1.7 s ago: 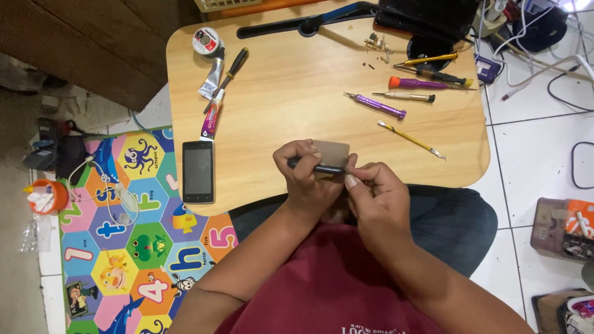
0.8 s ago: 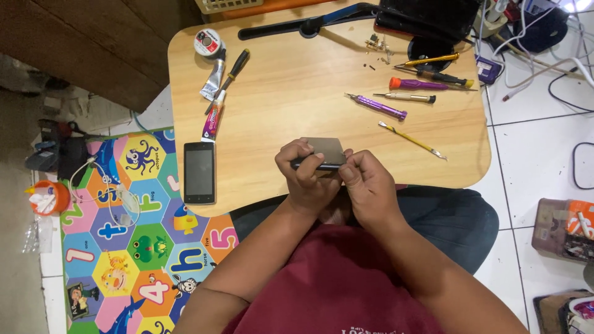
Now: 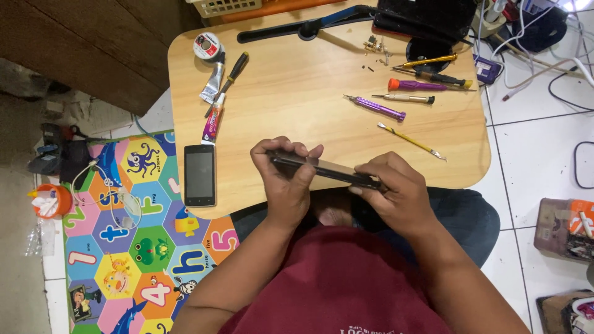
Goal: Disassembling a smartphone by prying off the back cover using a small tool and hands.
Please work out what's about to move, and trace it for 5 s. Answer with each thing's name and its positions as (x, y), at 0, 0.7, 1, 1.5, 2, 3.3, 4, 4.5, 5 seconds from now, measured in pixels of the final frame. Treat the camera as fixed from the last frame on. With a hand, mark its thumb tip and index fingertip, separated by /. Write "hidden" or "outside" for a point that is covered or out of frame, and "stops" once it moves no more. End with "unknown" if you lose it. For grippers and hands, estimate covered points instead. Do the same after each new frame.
dark blue smartphone: (327, 171) (346, 173) (347, 182) (345, 187) (341, 186) (335, 189) (348, 195) (339, 201) (339, 205)
small flat metal pry tool: hidden hidden hidden hidden hidden (386, 197) (374, 198) (370, 201) (379, 198)
left hand: (315, 163)/(278, 144) (311, 182)/(306, 168) (331, 205)/(338, 166) (331, 215)/(354, 169) (316, 209)/(352, 168) (317, 210)/(339, 177) (323, 211)/(347, 189) (322, 221)/(341, 190) (322, 224)/(341, 193)
right hand: (352, 183)/(354, 166) (365, 188)/(381, 153) (345, 198)/(390, 153) (333, 200)/(379, 154) (326, 202)/(374, 157) (417, 218)/(392, 189) (396, 209)/(384, 195) (398, 212)/(377, 198) (408, 209)/(388, 198)

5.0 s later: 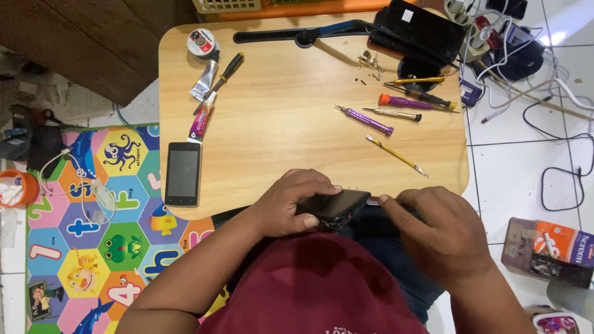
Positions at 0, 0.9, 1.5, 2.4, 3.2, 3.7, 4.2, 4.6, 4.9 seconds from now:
dark blue smartphone: (334, 206) (326, 182) stops
small flat metal pry tool: (374, 201) (358, 175) (357, 178) hidden (352, 188) (351, 185) (351, 182) stops
left hand: (317, 223)/(336, 194) (320, 207)/(329, 166) (320, 209)/(325, 167) (320, 201)/(321, 164) (318, 196)/(322, 162) (320, 198)/(321, 162) (321, 199)/(321, 163) (322, 201)/(321, 161) (322, 203)/(328, 152)
right hand: (400, 213)/(383, 201) (373, 180)/(358, 177) (374, 192)/(363, 179) (363, 186)/(360, 184) (367, 194)/(352, 184) (361, 190)/(350, 175) (366, 189)/(357, 185) (369, 193)/(357, 179) (369, 191)/(357, 175)

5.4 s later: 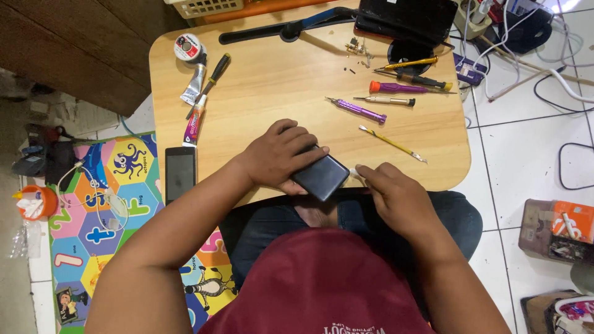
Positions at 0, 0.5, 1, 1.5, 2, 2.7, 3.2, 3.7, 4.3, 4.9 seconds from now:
dark blue smartphone: (320, 174) (315, 173) (315, 176) (311, 178) (312, 169) (300, 142) (299, 144) (298, 145) stops
small flat metal pry tool: (354, 173) (348, 173) (348, 174) (340, 174) (351, 169) (338, 184) (335, 186) (335, 180) hidden hidden
left hand: (309, 196)/(328, 148) (303, 193)/(324, 147) (299, 197)/(326, 151) (292, 197)/(324, 154) (296, 182)/(328, 151) (317, 189)/(321, 159) (312, 186)/(313, 159) (312, 188)/(313, 161) (314, 196)/(319, 170) (316, 193)/(297, 147)
right hand: (371, 184)/(356, 170) (367, 187)/(351, 171) (369, 184)/(350, 173) (356, 182)/(341, 171) (340, 183)/(335, 156) (324, 188)/(328, 159) (320, 191)/(324, 166) (345, 191)/(333, 169) (333, 161)/(323, 144) (322, 187)/(324, 144)

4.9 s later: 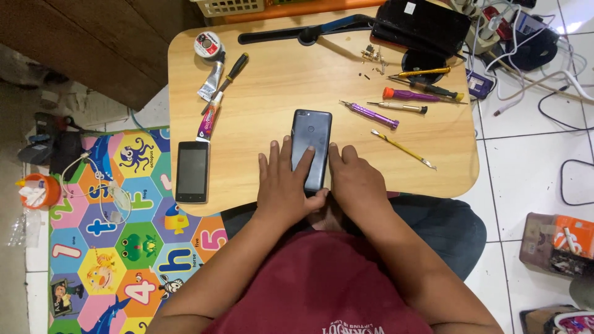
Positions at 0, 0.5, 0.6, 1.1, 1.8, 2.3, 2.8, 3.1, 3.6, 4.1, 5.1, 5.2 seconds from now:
small flat metal pry tool: hidden hidden hidden hidden (344, 152) (344, 149) (345, 147) (345, 145) (337, 135) (336, 138) (332, 145) (333, 143)
left hand: (325, 192)/(309, 147) (322, 174)/(309, 147) (321, 174)/(309, 148) (321, 176)/(310, 149) (289, 187)/(300, 155) (286, 181)/(300, 154) (285, 180)/(299, 152) (284, 172)/(294, 149) (283, 179)/(296, 154) (324, 164)/(314, 126) (319, 169)/(313, 130) (317, 170)/(312, 131)
right hand: (330, 187)/(335, 145) (348, 162)/(336, 147) (345, 165)/(333, 147) (344, 153)/(340, 129) (354, 161)/(349, 147) (348, 147)/(345, 138) (359, 137)/(354, 139) (353, 152)/(345, 139) (346, 143)/(341, 136) (343, 157)/(336, 141) (349, 153)/(338, 143) (352, 157)/(341, 140)

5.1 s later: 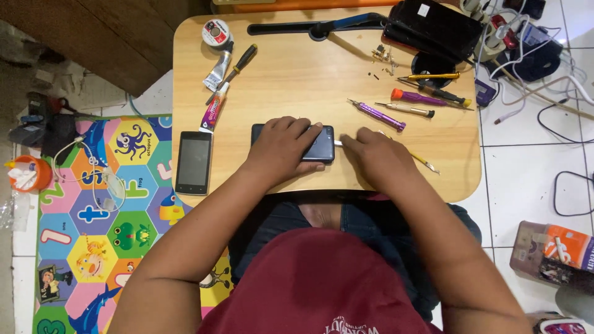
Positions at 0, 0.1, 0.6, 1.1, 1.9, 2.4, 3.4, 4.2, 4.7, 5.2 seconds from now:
dark blue smartphone: (306, 144) (306, 144) (305, 143) (308, 144) (308, 142) (309, 137) (307, 159) (291, 138) stops
dark phone back cover: hidden hidden hidden hidden hidden hidden (311, 142) (300, 102) (302, 100) (289, 103)
small flat metal pry tool: (338, 143) (339, 140) (337, 142) (337, 151) (335, 147) (334, 136) (335, 145) (353, 143) stops
left hand: (323, 166)/(319, 126) (322, 168)/(319, 127) (317, 171)/(320, 130) (316, 168)/(318, 131) (314, 164)/(318, 128) (314, 158)/(319, 121) (310, 155)/(316, 131) (312, 90)/(313, 89) (300, 76)/(301, 60) (271, 164)/(270, 130)
right hand: (355, 152)/(344, 141) (357, 156)/(347, 139) (354, 156)/(343, 140) (353, 164)/(341, 149) (352, 162)/(338, 146) (344, 155)/(337, 131) (351, 152)/(343, 143) (367, 158)/(361, 142) (366, 162)/(361, 143) (366, 156)/(359, 146)

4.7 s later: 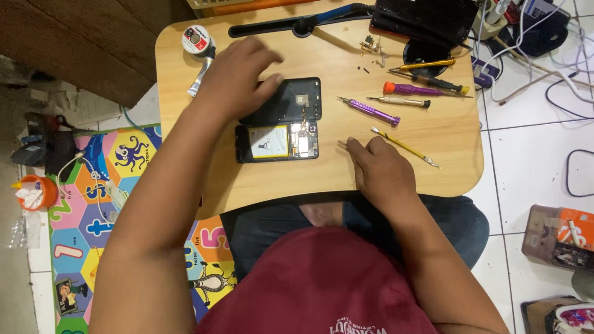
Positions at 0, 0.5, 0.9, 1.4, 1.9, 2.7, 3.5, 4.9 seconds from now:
dark blue smartphone: (278, 142) (280, 143) (314, 150) (329, 156) (329, 156) (330, 154) stops
dark phone back cover: (283, 101) (273, 105) (283, 121) (294, 136) (293, 141) (294, 132) stops
small flat metal pry tool: (343, 143) (342, 146) (358, 141) (366, 139) (364, 142) stops
left hand: (277, 77)/(276, 59) (261, 170)/(256, 135) (299, 199)/(290, 165) (274, 182)/(273, 170) (278, 181)/(271, 175) (308, 190)/(306, 173) (317, 195)/(320, 189) (326, 196)/(326, 180)
right hand: (357, 159)/(350, 140) (355, 153)/(348, 143) (369, 150)/(365, 137) (375, 146)/(374, 137) (372, 148)/(371, 138) stops

